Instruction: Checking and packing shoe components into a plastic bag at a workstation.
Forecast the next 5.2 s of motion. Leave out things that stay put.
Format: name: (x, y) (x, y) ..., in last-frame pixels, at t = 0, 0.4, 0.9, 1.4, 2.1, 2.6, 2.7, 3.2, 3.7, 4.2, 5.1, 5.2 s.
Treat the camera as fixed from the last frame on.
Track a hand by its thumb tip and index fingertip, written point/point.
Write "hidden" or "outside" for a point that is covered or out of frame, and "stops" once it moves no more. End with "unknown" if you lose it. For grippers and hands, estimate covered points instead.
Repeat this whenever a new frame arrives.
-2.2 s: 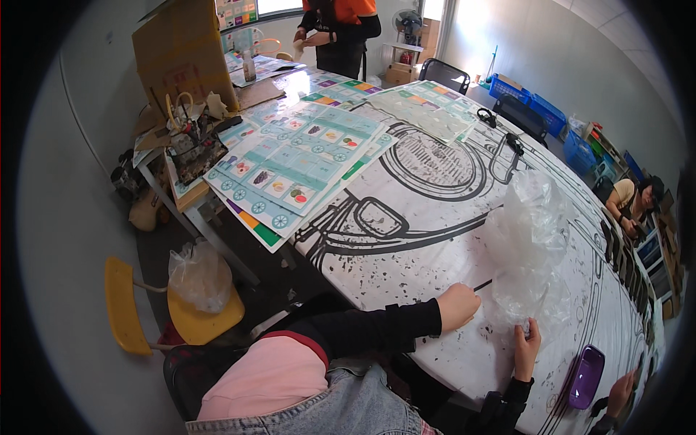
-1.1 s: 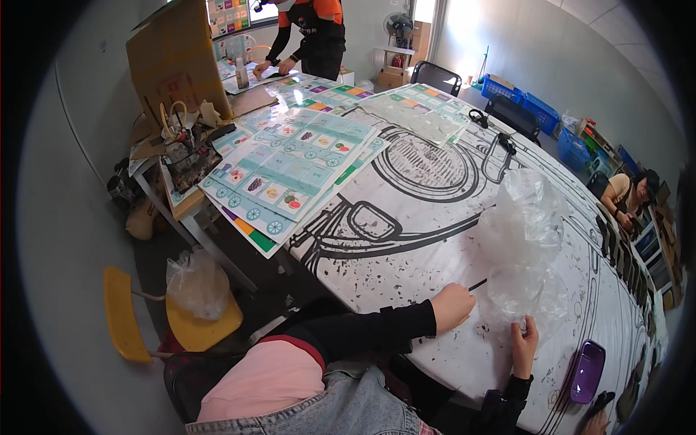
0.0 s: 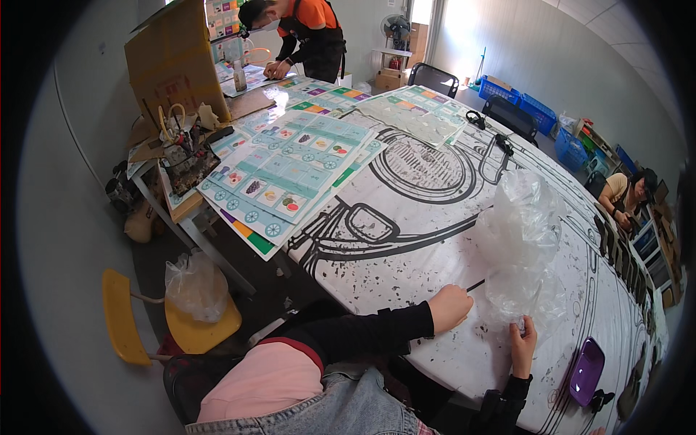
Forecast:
clear plastic bag: (523, 293) (523, 293) (523, 293) (524, 293) (511, 291) (530, 304) (526, 303) (521, 299) (520, 300) (520, 300) (512, 304) (483, 359)
left hand: (460, 318)/(459, 306) (460, 318)/(459, 306) (460, 318)/(459, 307) (460, 318)/(459, 306) (480, 318)/(485, 305) (485, 332)/(516, 305) (484, 328)/(508, 308) (484, 324)/(489, 317) (486, 326)/(490, 318) (485, 325)/(500, 306) (491, 292)/(510, 273) (499, 343)/(503, 330)
right hand: (512, 324)/(515, 320) (512, 324)/(514, 320) (512, 324)/(515, 321) (512, 324)/(515, 321) (501, 321)/(507, 316) (496, 327)/(497, 320) (497, 326)/(495, 320) (511, 315)/(515, 313) (511, 317)/(512, 316) (510, 313)/(510, 313) (609, 364)/(610, 353) (614, 371)/(614, 360)

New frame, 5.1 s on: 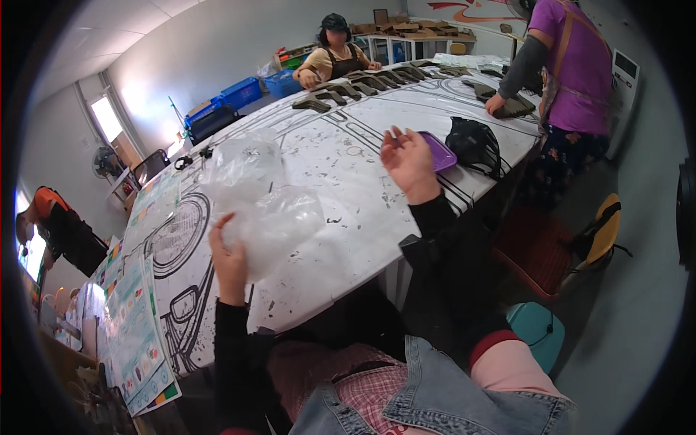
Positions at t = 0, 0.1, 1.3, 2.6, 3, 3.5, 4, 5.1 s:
clear plastic bag: (272, 226) (302, 271) (395, 333) (400, 335) (400, 337) (401, 336) (387, 403) (318, 385)
black wrist camera with strap: hidden hidden (395, 266) (388, 267) (390, 269) (362, 266) (337, 334) (336, 325)
left hand: (249, 242)/(242, 219) (288, 252)/(284, 244) (414, 271)/(394, 286) (406, 265)/(402, 278) (407, 269)/(403, 281) (358, 254)/(386, 274) (322, 336)/(380, 330) (352, 355)/(337, 329)
right hand: (408, 131)/(398, 129) (416, 127)/(404, 125) (390, 130)/(374, 129) (359, 135)/(350, 129) (362, 138)/(352, 131) (331, 171)/(326, 155) (347, 298)/(319, 280) (328, 377)/(328, 292)

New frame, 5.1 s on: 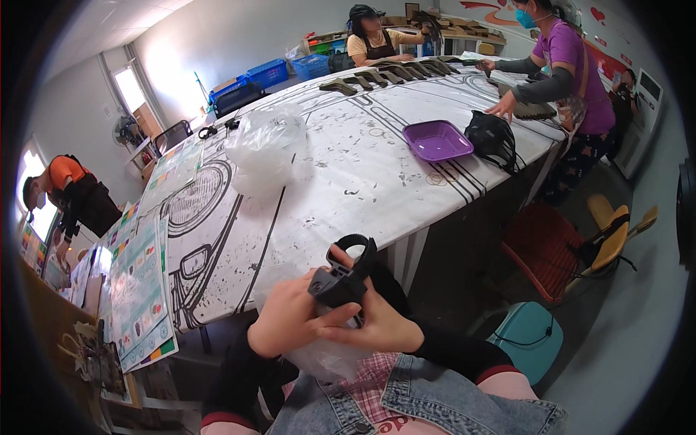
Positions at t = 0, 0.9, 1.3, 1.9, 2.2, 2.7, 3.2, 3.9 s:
clear plastic bag: (315, 337) (291, 205) (267, 206) (286, 223) (286, 223) (286, 223) (286, 223) (307, 218)
black wrist camera with strap: (340, 281) (381, 232) (331, 246) (399, 204) (414, 220) (368, 259) (354, 275) (391, 257)
black wrist camera with strap: hidden hidden hidden (370, 224) (376, 237) (333, 291) (326, 308) (353, 285)
left hand: (353, 312)/(341, 287) (314, 176)/(306, 151) (305, 170)/(277, 154) (364, 220)/(365, 198) (355, 301)/(345, 266) (360, 320)/(360, 311) (368, 331)/(364, 310) (291, 198)/(287, 185)
right hand: (326, 333)/(337, 248) (375, 250)/(364, 250) (318, 267)/(320, 254) (387, 209)/(382, 205) (394, 229)/(385, 227) (352, 278)/(344, 265) (344, 293)/(348, 257) (374, 273)/(359, 268)

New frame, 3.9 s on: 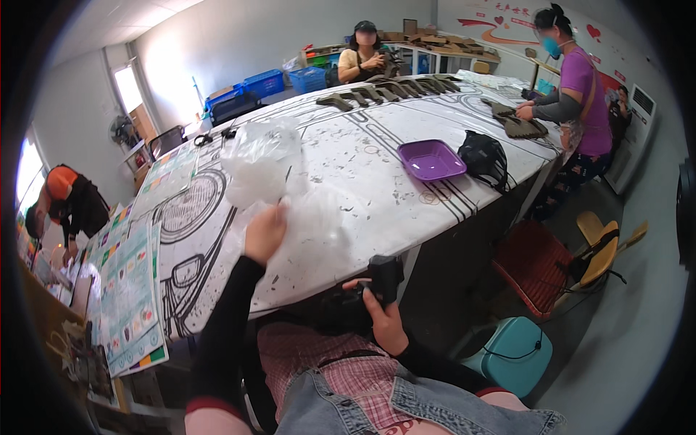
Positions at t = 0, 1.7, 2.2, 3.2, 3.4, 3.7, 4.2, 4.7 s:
clear plastic bag: (299, 234) (434, 89) (342, 199) (276, 246) stops
black wrist camera with strap: (384, 275) (418, 263) (473, 235) (591, 417) outside outside hidden hidden
black wrist camera with strap: (346, 302) (380, 278) (434, 238) (391, 271) (378, 265) (348, 238) (358, 248) (355, 240)
left hand: (284, 214)/(279, 200) (454, 86)/(460, 85) (390, 267)/(387, 256) (356, 268)/(338, 270) (346, 265)/(330, 272) (322, 245)/(310, 256) (332, 266)/(323, 277) (332, 254)/(324, 266)
right hand: (367, 291)/(352, 286) (403, 271)/(397, 265) (457, 235)/(445, 230) outside/(591, 422) outside outside (442, 427)/outside (428, 407)/(431, 414)

